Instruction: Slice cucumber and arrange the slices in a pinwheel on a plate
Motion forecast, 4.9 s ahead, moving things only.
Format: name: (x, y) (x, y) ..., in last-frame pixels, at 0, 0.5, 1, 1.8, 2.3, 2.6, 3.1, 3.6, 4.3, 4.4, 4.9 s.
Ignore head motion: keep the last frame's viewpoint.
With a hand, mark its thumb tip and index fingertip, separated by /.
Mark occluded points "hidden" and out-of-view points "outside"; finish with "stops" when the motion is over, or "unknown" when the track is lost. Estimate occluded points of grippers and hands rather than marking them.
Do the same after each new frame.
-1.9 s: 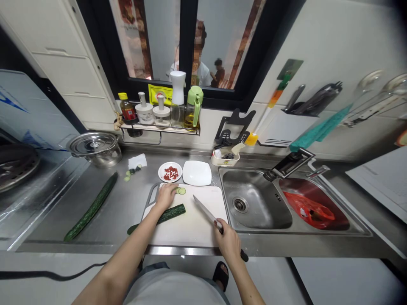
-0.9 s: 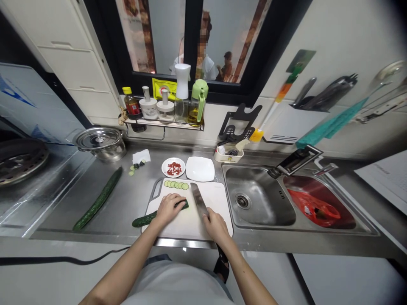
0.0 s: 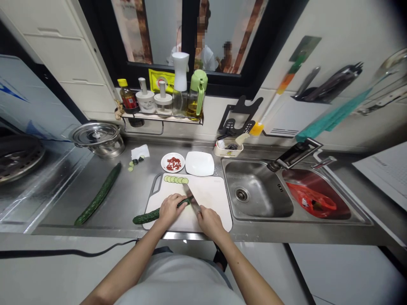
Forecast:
right hand: (200, 212)/(199, 213) (199, 213)/(198, 213) (204, 222)/(202, 222) (202, 221)/(200, 220) (200, 218)/(198, 217) (201, 218)/(198, 218) (198, 215)/(196, 214) (196, 213)/(194, 212) (197, 214)/(195, 213) (196, 213)/(195, 213) (199, 216)/(196, 216)

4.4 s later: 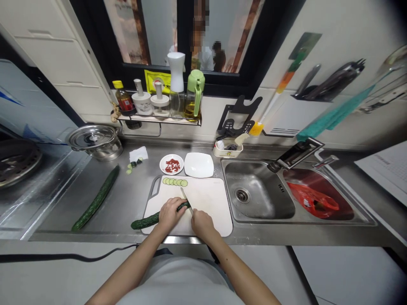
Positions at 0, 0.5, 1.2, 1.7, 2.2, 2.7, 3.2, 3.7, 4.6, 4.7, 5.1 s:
kitchen knife with black handle: (191, 209) (192, 210) (190, 206) (190, 207) (192, 211) (192, 212) (191, 211) (191, 210) (198, 217) (201, 214) (202, 204)
right hand: (196, 217)/(194, 216) (198, 220)/(196, 219) (195, 214)/(193, 213) (195, 213)/(193, 212) (199, 220)/(196, 218) (199, 220)/(195, 219) (199, 220)/(195, 218) (199, 220)/(195, 218) (207, 226)/(203, 225) (208, 223)/(205, 222) (210, 214)/(207, 206)

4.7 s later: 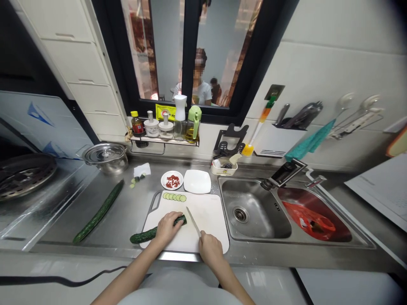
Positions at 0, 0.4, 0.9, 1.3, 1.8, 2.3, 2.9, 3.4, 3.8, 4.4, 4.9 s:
kitchen knife with black handle: (197, 229) (199, 219) (202, 222) (202, 224) (206, 224) (207, 224) (207, 223) (207, 224) (204, 222) (193, 218) (190, 220)
thin cucumber slice: hidden (194, 210) (191, 211) (190, 213) (185, 204) (186, 199) stops
left hand: (181, 220)/(183, 214) (180, 221)/(182, 216) (183, 211)/(184, 205) (191, 213)/(192, 210) (182, 203)/(184, 202) (183, 197)/(184, 196) (184, 199)/(186, 198) (180, 199)/(181, 196) (174, 210)/(175, 208) (181, 219)/(183, 216) (181, 220)/(184, 217)
right hand: (204, 237)/(201, 238) (206, 228)/(204, 222) (209, 229)/(206, 218) (209, 231)/(205, 219) (213, 234)/(212, 223) (215, 236)/(214, 225) (214, 235)/(214, 224) (213, 233)/(213, 225) (210, 228)/(209, 224) (197, 226)/(197, 229) (195, 228)/(194, 230)

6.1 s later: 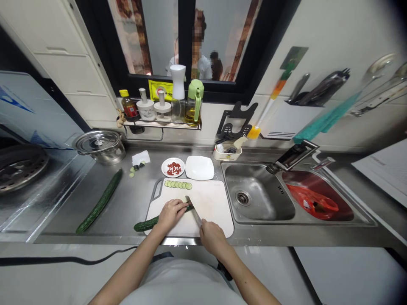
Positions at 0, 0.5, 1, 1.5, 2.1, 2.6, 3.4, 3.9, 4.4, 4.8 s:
kitchen knife with black handle: (197, 218) (195, 215) (195, 216) (197, 218) (193, 212) (193, 214) (189, 207) (193, 214) (191, 211) (189, 206)
right hand: (204, 227)/(202, 227) (202, 225)/(199, 224) (202, 225)/(199, 224) (203, 227)/(200, 227) (199, 220)/(197, 219) (200, 224)/(198, 223) (195, 215)/(193, 214) (199, 222)/(197, 222) (197, 219)/(195, 219) (194, 212)/(192, 211)

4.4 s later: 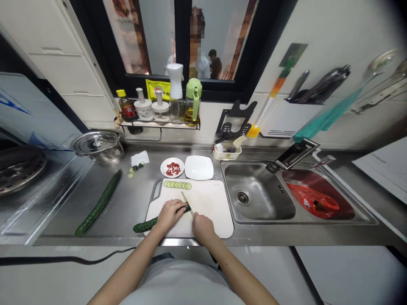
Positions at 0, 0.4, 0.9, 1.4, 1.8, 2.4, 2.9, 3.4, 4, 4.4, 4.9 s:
kitchen knife with black handle: (191, 211) (188, 206) (193, 214) (197, 223) (200, 227) (205, 214) (207, 215) (216, 213) (214, 212) stops
thin cucumber slice: hidden hidden hidden hidden hidden (202, 208) (199, 205) (191, 192) (192, 187) stops
left hand: (184, 208)/(188, 205) (185, 208)/(188, 205) (185, 208)/(188, 205) (185, 208)/(188, 205) (185, 208)/(187, 205) (178, 200)/(181, 197) (198, 204)/(199, 201) (188, 192)/(189, 191) (188, 184)/(190, 184) (188, 184)/(189, 185) (175, 218)/(175, 205)
right hand: (197, 219)/(195, 219) (194, 212)/(192, 211) (198, 223)/(196, 222) (205, 232)/(201, 232) (208, 237)/(204, 237) (215, 223)/(211, 213) (211, 220)/(208, 208) (225, 225)/(223, 214) (219, 221)/(217, 221) (220, 219)/(217, 222) (217, 217)/(215, 221)

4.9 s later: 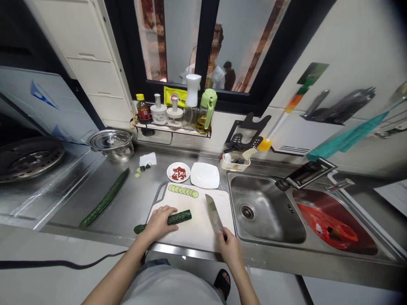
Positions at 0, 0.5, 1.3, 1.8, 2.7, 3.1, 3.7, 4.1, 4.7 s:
kitchen knife with black handle: (216, 220) (215, 220) (215, 217) (216, 215) (220, 223) (212, 219) (202, 227) (199, 227) (199, 228)
cucumber with cut end: (163, 222) (158, 214) (140, 198) stops
thin cucumber slice: (195, 194) (195, 194) (195, 194) (195, 194) (196, 195) (187, 205) (183, 208) stops
left hand: (175, 224)/(177, 211) (169, 214)/(170, 203) (151, 192)/(148, 185) (153, 191)/(146, 183) (194, 194)/(195, 192) (183, 203)/(185, 201) (178, 206)/(181, 205) (177, 205)/(178, 202) (178, 205)/(178, 202)
right hand: (220, 230)/(217, 234) (219, 230)/(216, 232) (219, 228)/(216, 229) (218, 225)/(216, 227) (221, 230)/(219, 232) (216, 226)/(214, 229) (209, 234)/(209, 237) (209, 236)/(207, 238) (209, 238)/(206, 235)

